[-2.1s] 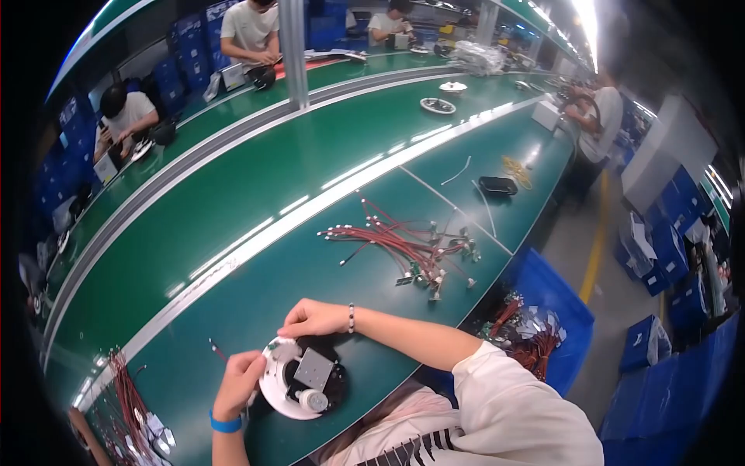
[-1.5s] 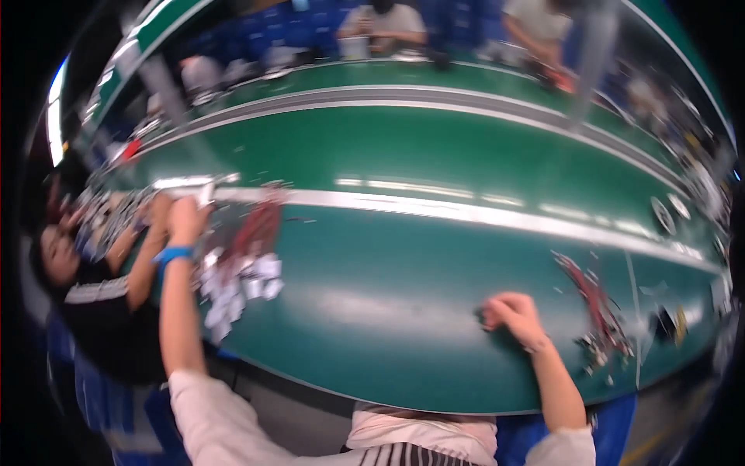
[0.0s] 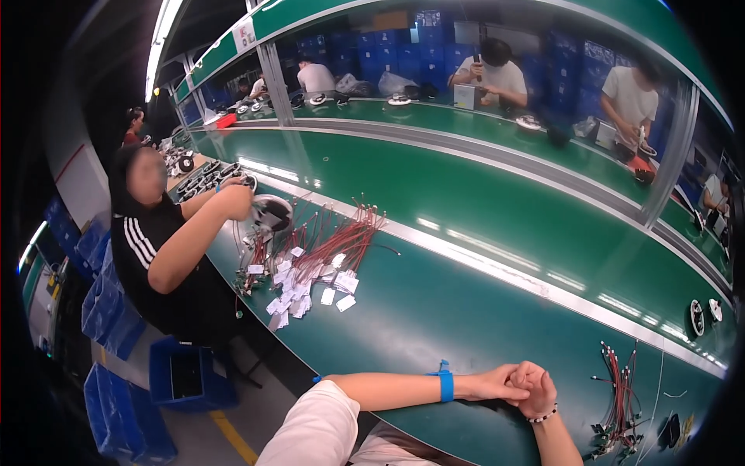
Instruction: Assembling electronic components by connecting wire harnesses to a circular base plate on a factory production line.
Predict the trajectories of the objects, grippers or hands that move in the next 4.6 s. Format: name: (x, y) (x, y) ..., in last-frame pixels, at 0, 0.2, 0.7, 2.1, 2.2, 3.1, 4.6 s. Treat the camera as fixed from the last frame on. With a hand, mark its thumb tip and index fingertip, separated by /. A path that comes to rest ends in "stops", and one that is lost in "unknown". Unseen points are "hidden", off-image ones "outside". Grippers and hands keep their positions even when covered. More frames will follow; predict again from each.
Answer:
left hand: (527, 394)/(538, 381) (530, 384)/(539, 371) (530, 392)/(542, 374) (504, 407)/(523, 389) (503, 408)/(526, 387) (501, 408)/(530, 365) (511, 381)/(516, 373)
right hand: (551, 370)/(525, 385) (551, 371)/(520, 382) (551, 367)/(522, 380) (514, 390)/(497, 393) (513, 391)/(496, 396) (500, 393)/(509, 393) (488, 392)/(489, 386)

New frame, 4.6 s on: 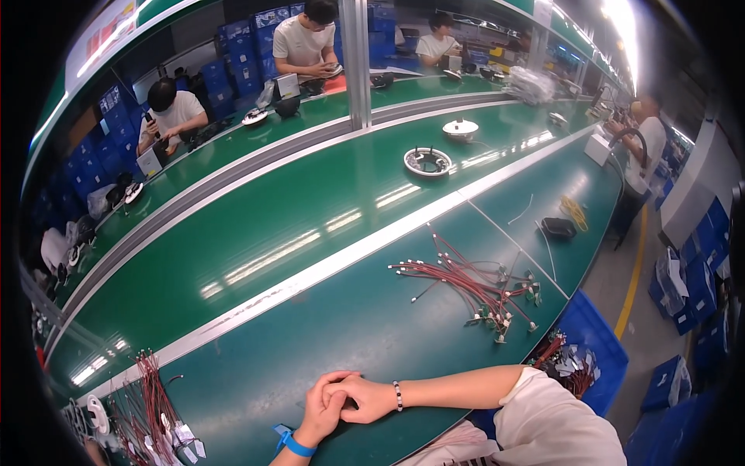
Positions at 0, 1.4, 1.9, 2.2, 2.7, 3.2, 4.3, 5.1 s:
red wire harness with green board: hidden hidden hidden hidden (460, 273) (481, 261) (527, 241) (354, 378)
left hand: (345, 389)/(347, 374) (338, 388)/(342, 376) (336, 388)/(340, 376) (336, 389)/(340, 377) (343, 393)/(347, 380) (345, 392)/(349, 381) (327, 382)/(330, 370) (158, 419)/(159, 423)

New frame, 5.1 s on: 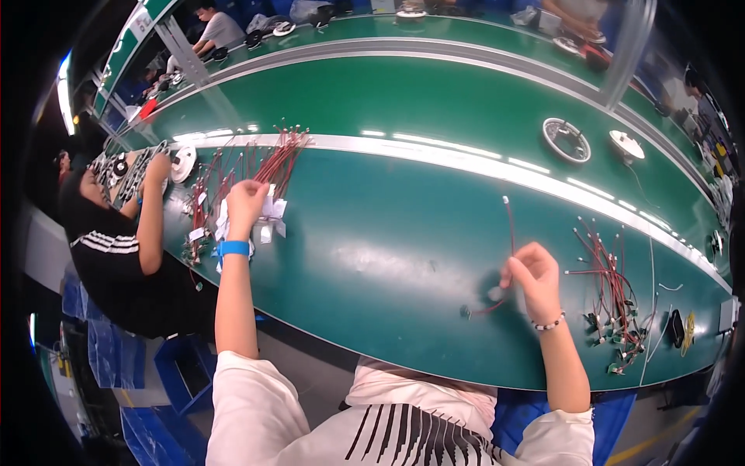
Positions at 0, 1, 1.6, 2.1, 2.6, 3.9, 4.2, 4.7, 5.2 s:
white circular base plate with motor: (626, 146) (626, 146) (626, 146) (626, 146) (626, 146) (511, 107) (473, 186) (475, 240) (479, 256)
red wire harness with green board: (509, 277) (511, 268) (519, 275) (535, 261) (527, 262) (532, 273) (509, 300) stops
red wire harness with white board: (262, 186) (490, 260) (499, 259) (514, 245) (520, 244) (531, 253) (546, 222) stops
red wire harness with white board: (262, 186) (490, 258) (496, 270) (429, 219) (319, 203) stops
left hand: (271, 183)/(268, 188) (489, 271)/(489, 286) (491, 276)/(497, 291) (423, 214)/(432, 225) (340, 172)/(327, 162) (491, 105)/(486, 105) (437, 183)/(443, 184) (450, 237)/(455, 239) (454, 243)/(459, 247)
right hand: (514, 261)/(519, 263) (513, 256)/(509, 261) (498, 268)/(490, 272) (517, 255)/(505, 260) (521, 249)/(502, 252) (532, 242)/(532, 225) (531, 233)/(551, 214) (472, 235)/(477, 228) (482, 219)/(482, 214)

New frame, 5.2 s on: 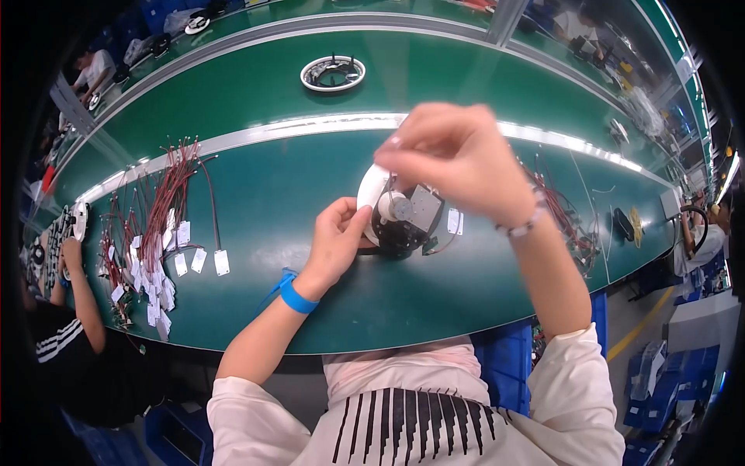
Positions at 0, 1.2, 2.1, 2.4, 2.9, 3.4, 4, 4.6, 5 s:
white circular base plate with motor: (398, 212) (407, 206) (404, 208) (409, 207) (408, 219) (391, 227) (405, 232) (397, 253) (400, 256)
red wire harness with green board: (440, 245) (440, 245) (440, 245) (440, 245) (440, 245) (440, 245) (440, 245) (440, 245) (478, 199)
red wire harness with white board: (455, 219) (455, 219) (455, 219) (455, 219) (455, 219) (455, 219) (455, 219) (455, 219) (475, 191)
left hand: (368, 205)/(375, 209) (369, 210)/(374, 212) (368, 213)/(371, 212) (346, 187)/(354, 177) (367, 173)/(376, 166) (360, 181)/(366, 178) (301, 164)/(299, 154) (364, 204)/(363, 223) (369, 204)/(357, 228)
right hand: (393, 162)/(391, 157) (456, 182)/(459, 182) (446, 179)/(442, 179) (427, 181)/(424, 176) (398, 187)/(399, 176) (411, 142)/(401, 166) (399, 179)/(390, 206) (423, 165)/(431, 174) (463, 176)/(458, 169)

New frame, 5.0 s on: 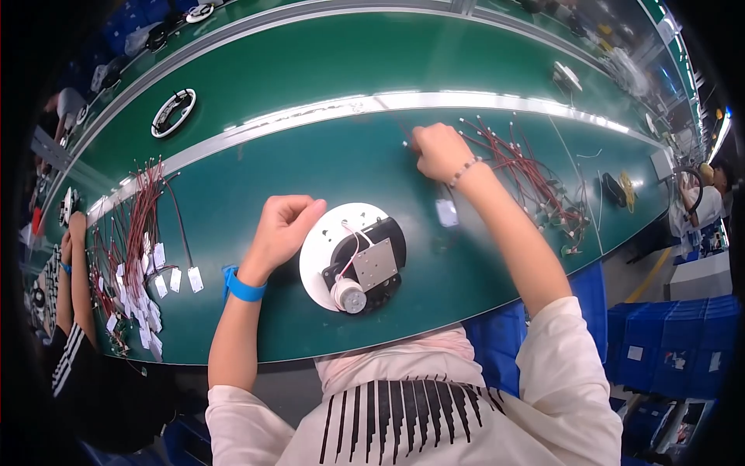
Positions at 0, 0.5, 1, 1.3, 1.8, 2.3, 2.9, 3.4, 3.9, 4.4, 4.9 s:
white circular base plate with motor: (353, 257) (350, 257) (354, 257) (357, 257) (362, 249) (359, 257) (355, 261) (356, 262) (368, 265) (362, 267) (361, 265)
red wire harness with green board: (442, 181) (441, 183) (361, 159) (358, 159) (378, 202) (393, 213) (367, 229) (354, 219) (395, 216) (386, 224) (381, 232)
red wire harness with white board: (433, 175) (408, 181) (386, 190) (390, 193) (425, 218) (421, 222) (376, 228) (363, 218) (405, 215) (396, 222) (389, 223)
left hand: (321, 202)/(313, 229) (321, 203)/(316, 228) (331, 206)/(325, 231) (336, 224)/(320, 224) (330, 214)/(323, 210) (333, 227)/(341, 224) (335, 230)/(346, 228) (337, 231)/(347, 228) (339, 239)/(348, 239) (341, 238)/(352, 237) (342, 240)/(357, 234)
right hand: (428, 155)/(422, 148) (435, 175)/(422, 166) (353, 156)/(355, 154) (357, 151)/(359, 149) (354, 213)/(360, 194) (350, 227)/(361, 220) (343, 249)/(364, 240) (352, 230)/(369, 227) (373, 217)/(382, 215) (369, 230)/(376, 226) (372, 232)/(369, 229)

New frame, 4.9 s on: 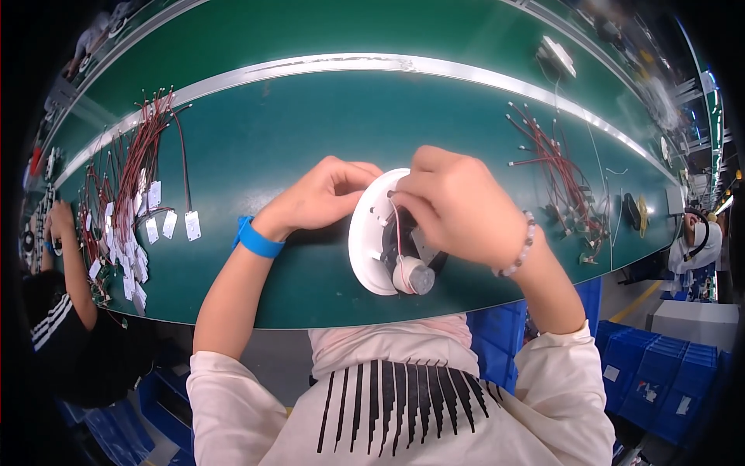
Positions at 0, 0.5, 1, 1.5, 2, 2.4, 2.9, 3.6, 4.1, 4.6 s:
white circular base plate with motor: (393, 233) (394, 229) (395, 229) (394, 233) (394, 223) (407, 232) (402, 238) (411, 239) (261, 176) (91, 194)
red wire harness with green board: (425, 200) (417, 191) (421, 189) (420, 198) (438, 190) (349, 162) (344, 181) (410, 194) hidden hidden
red wire harness with white board: (432, 193) (423, 192) (428, 190) (438, 190) (449, 191) (355, 169) (399, 193) hidden hidden hidden
left hand: (377, 201)/(395, 198) (380, 194)/(394, 193) (376, 195)/(393, 194) (384, 198)/(398, 197) (374, 187)/(389, 186) (273, 137)/(280, 140) (217, 113)/(228, 90) (380, 204)/(382, 215) (237, 185)/(242, 182) (88, 188)/(85, 193)
right hand: (416, 199)/(413, 195) (427, 197)/(424, 189) (430, 190)/(438, 185) (408, 197)/(415, 192) (396, 154)/(396, 150) (415, 174)/(404, 183) (412, 176)/(401, 180) (418, 178)/(417, 182) (420, 163)/(417, 176) (418, 172)/(418, 181)

